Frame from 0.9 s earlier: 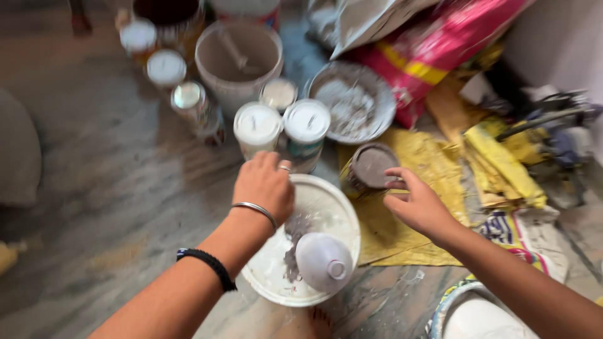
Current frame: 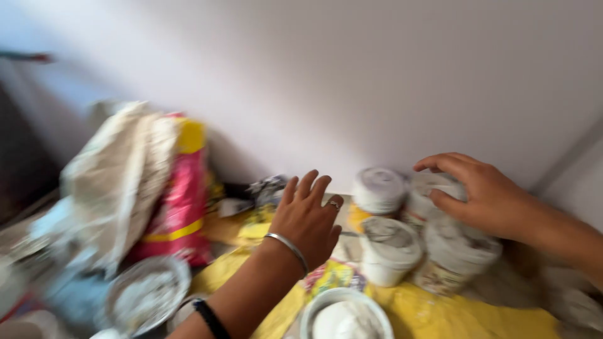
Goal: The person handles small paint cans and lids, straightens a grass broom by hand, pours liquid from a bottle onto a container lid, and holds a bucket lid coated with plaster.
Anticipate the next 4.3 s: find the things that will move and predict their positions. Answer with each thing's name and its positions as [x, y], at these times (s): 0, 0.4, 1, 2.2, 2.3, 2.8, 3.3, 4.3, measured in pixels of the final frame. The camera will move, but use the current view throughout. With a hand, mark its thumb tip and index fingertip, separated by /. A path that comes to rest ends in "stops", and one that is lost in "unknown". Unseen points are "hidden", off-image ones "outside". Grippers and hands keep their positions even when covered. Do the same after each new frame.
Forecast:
white bucket with plaster-coated lid: [458, 250] [458, 250] [458, 250] [458, 250] [459, 221] [447, 228] [453, 233] [451, 259]
left hand: [338, 229]/[337, 199] [500, 226]/[507, 195] [530, 206]/[533, 184] [451, 235]/[437, 234] [447, 238]/[437, 245] [446, 252]/[436, 258] [441, 241]/[437, 245] [417, 256]/[395, 248]
right hand: [428, 197]/[415, 166] outside outside [480, 233]/[479, 229] [477, 236]/[478, 229] [471, 251]/[467, 248] [468, 245]/[467, 242] [461, 253]/[464, 251]

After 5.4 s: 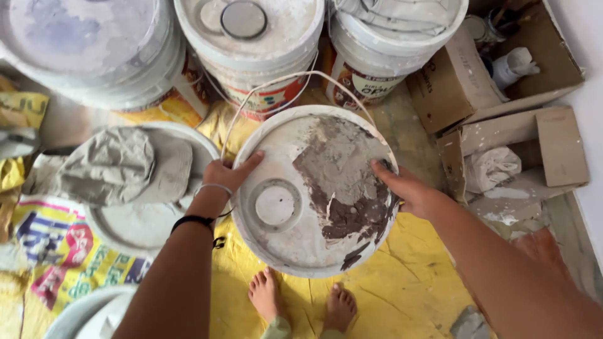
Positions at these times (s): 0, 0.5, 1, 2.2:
white bucket with plaster-coated lid: [314, 191] [312, 208] [308, 258] outside
left hand: [260, 158]/[235, 171] [267, 183]/[238, 191] [251, 218]/[215, 221] outside
right hand: [373, 162]/[381, 168] [381, 184]/[372, 193] [389, 225]/[381, 234] outside

